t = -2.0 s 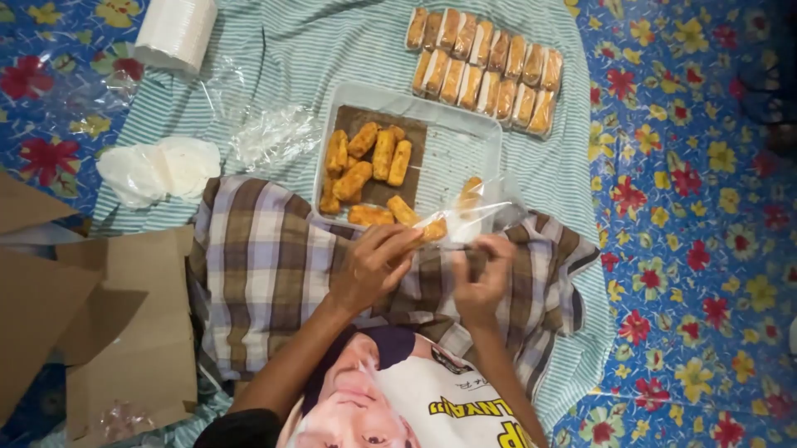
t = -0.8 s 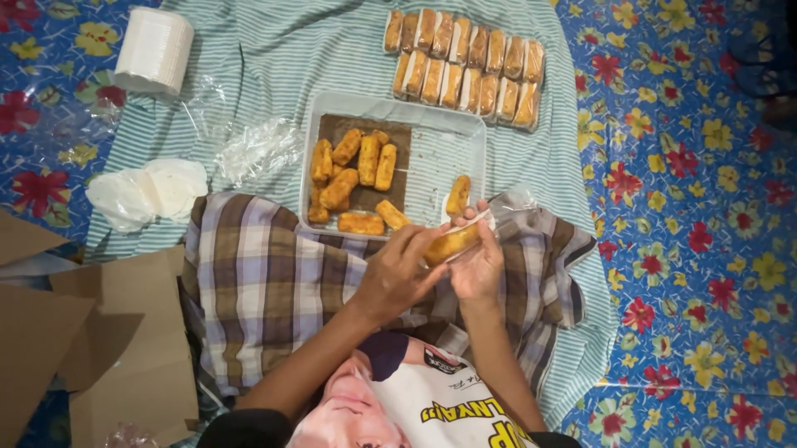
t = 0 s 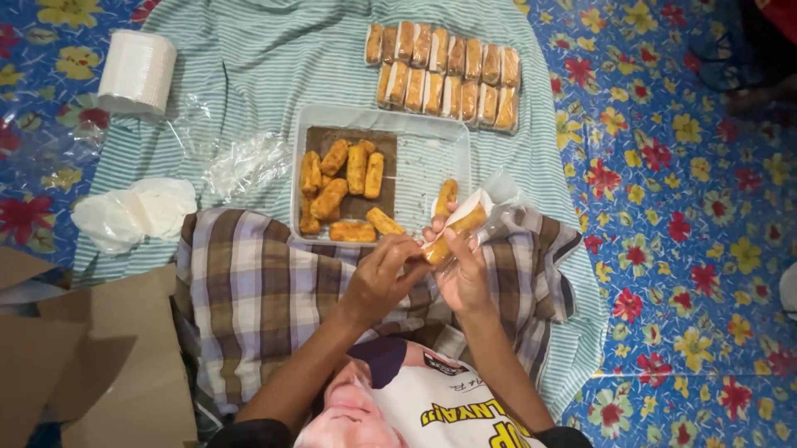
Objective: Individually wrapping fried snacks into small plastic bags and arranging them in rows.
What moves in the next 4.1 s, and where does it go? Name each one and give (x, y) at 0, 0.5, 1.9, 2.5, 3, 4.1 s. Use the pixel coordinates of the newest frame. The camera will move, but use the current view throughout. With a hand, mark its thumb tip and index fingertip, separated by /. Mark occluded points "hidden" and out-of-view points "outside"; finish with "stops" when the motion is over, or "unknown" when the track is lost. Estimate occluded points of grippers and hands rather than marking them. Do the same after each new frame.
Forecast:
fried snack on white liner in clear plastic bag: (456, 233) (455, 222) (454, 223) (456, 227) (453, 234) (417, 257)
left hand: (433, 256)/(426, 249) (417, 240)/(417, 234) (419, 244)/(410, 239) (410, 248)/(393, 270) (433, 304)/(409, 287) (398, 222)/(395, 229)
right hand: (448, 232)/(450, 206) (421, 251)/(428, 221) (422, 233)/(441, 194) (409, 250)/(426, 210) (429, 275)/(425, 246) (438, 258)/(440, 259)

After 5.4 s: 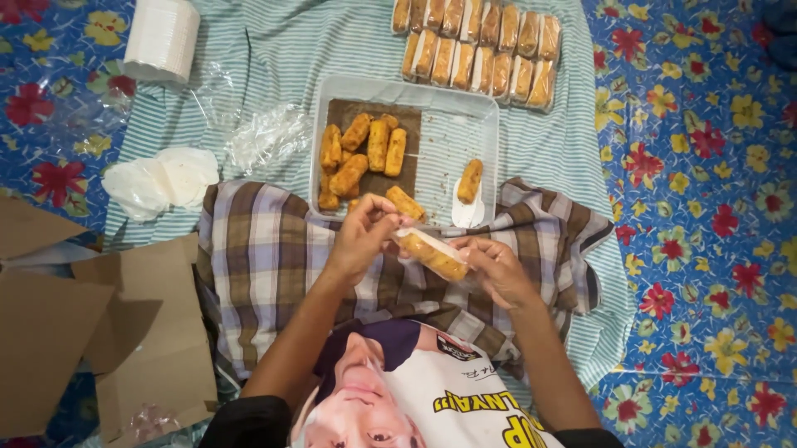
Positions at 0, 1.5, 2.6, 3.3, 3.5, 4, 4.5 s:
fried snack on white liner in clear plastic bag: (433, 255) (442, 243) (486, 195) (485, 190) (494, 188) (486, 193) (491, 202)
left hand: (398, 216)/(393, 209) (441, 253)/(441, 216) (405, 200)/(398, 194) (446, 219)/(437, 214) (429, 208)/(424, 207) (441, 228)/(442, 212) (429, 231)/(430, 223)
right hand: (461, 253)/(472, 266) (439, 262)/(437, 221) (501, 202)/(468, 189) (465, 225)/(477, 190) (467, 219)/(488, 183) (468, 228)/(479, 192) (461, 235)/(482, 199)

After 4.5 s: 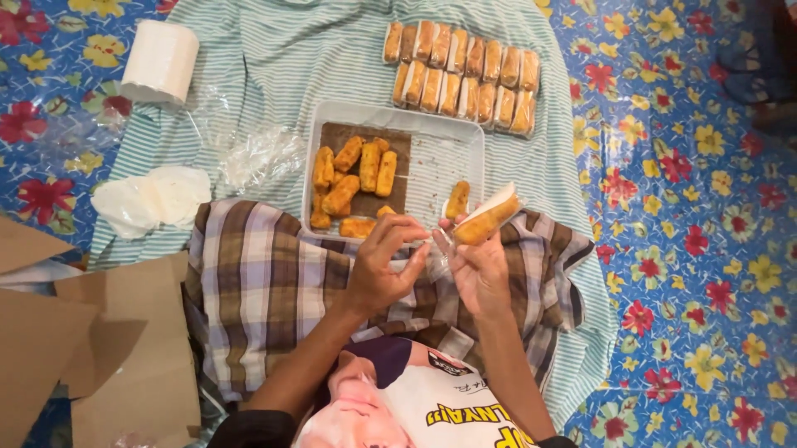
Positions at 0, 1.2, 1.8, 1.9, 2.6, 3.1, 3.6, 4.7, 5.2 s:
fried snack on white liner in clear plastic bag: (486, 218) (474, 218) (481, 215) (481, 216) (502, 225) (496, 226) (489, 215) (486, 230) (493, 231)
left hand: (429, 244)/(430, 237) (442, 237)/(436, 227) (445, 242)/(445, 244) (449, 243)/(446, 247) (439, 263)/(439, 268) (452, 258)/(459, 249) (462, 261)/(455, 249) (455, 252)/(446, 257) (449, 262)/(450, 255)
right hand: (457, 249)/(477, 215) (430, 253)/(466, 217) (445, 248)/(470, 222) (445, 245)/(470, 222) (466, 241)/(492, 213) (457, 245)/(486, 216) (451, 235)/(477, 214) (452, 263)/(475, 233) (457, 261)/(485, 226)

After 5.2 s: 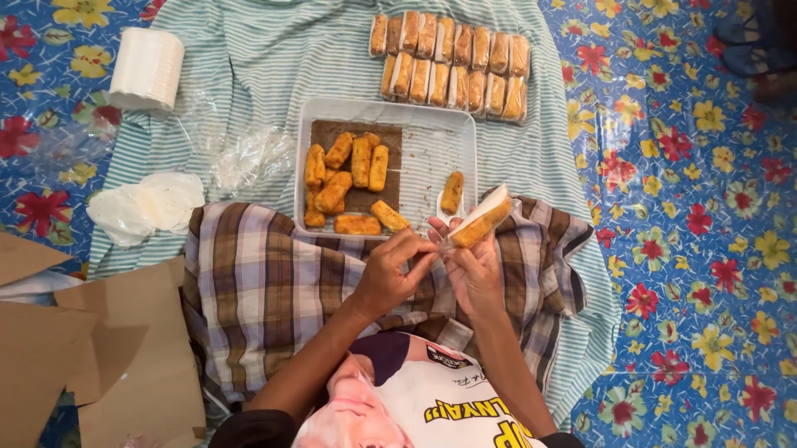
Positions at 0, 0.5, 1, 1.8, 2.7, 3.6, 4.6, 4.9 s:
fried snack on white liner in clear plastic bag: (481, 220) (473, 220) (457, 220) (443, 237) (423, 264) (428, 270) stops
left hand: (437, 254)/(437, 246) (437, 253)/(434, 248) (428, 240)/(426, 244) (427, 249)/(418, 253) (425, 255)/(413, 221) (409, 264)/(407, 243) (411, 271)/(410, 252) (412, 266)/(415, 249)
right hand: (446, 252)/(472, 216) (441, 254)/(464, 214) (460, 223)/(441, 215) (440, 246)/(432, 233) (404, 307)/(412, 269) (417, 309)/(416, 273) (423, 318)/(416, 282) (425, 315)/(416, 282)

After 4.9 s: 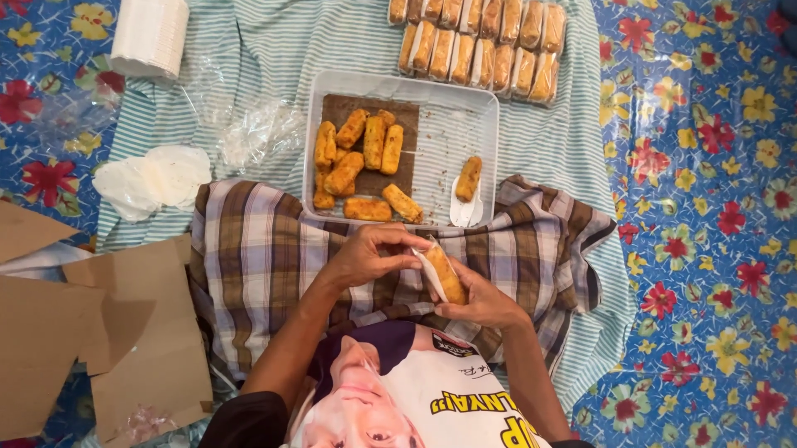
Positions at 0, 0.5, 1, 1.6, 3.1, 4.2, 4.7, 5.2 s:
fried snack on white liner in clear plastic bag: (442, 271) (445, 273) (441, 286) (440, 297) (443, 282) (437, 261) (428, 260) (427, 267)
left hand: (424, 264)/(429, 247) (424, 265)/(431, 244) (413, 257)/(418, 250) (425, 268)/(425, 265) (420, 273)/(421, 260) (408, 220)/(404, 211) (437, 246)/(425, 211) (428, 249)/(420, 208)
right hand: (435, 315)/(428, 279) (438, 316)/(428, 281) (438, 330)/(425, 294) (446, 343)/(417, 296) (440, 325)/(427, 287) (426, 301)/(426, 255) (415, 294)/(432, 229) (425, 302)/(439, 238)

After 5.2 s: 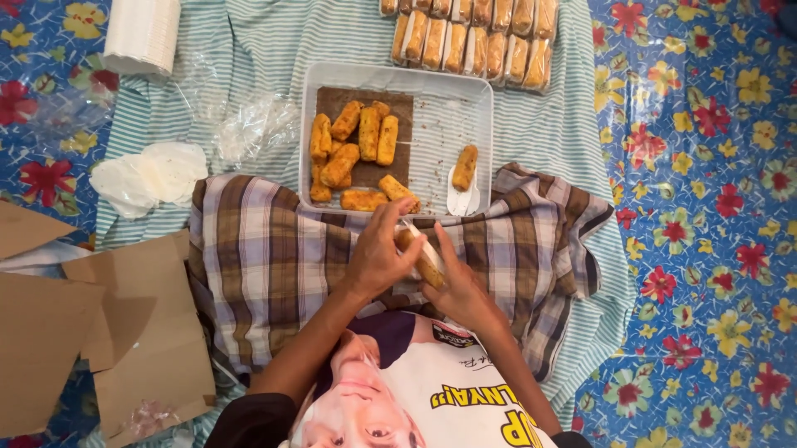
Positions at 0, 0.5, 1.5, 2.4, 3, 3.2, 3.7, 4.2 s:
fried snack on white liner in clear plastic bag: (422, 255) (422, 255) (450, 221) (440, 231) (419, 244) (418, 246) (419, 255) (417, 264)
left hand: (423, 236)/(414, 196) (426, 245)/(413, 195) (410, 222)/(407, 214) (424, 254)/(432, 242) (411, 228)/(401, 202) (408, 223)/(399, 196) (396, 226)/(402, 212) (385, 226)/(391, 225)
right hand: (421, 290)/(434, 226) (415, 292)/(425, 226) (456, 231)/(443, 215) (437, 251)/(443, 223) (406, 278)/(418, 228) (405, 287)/(414, 237) (407, 296)/(412, 243) (411, 305)/(414, 254)

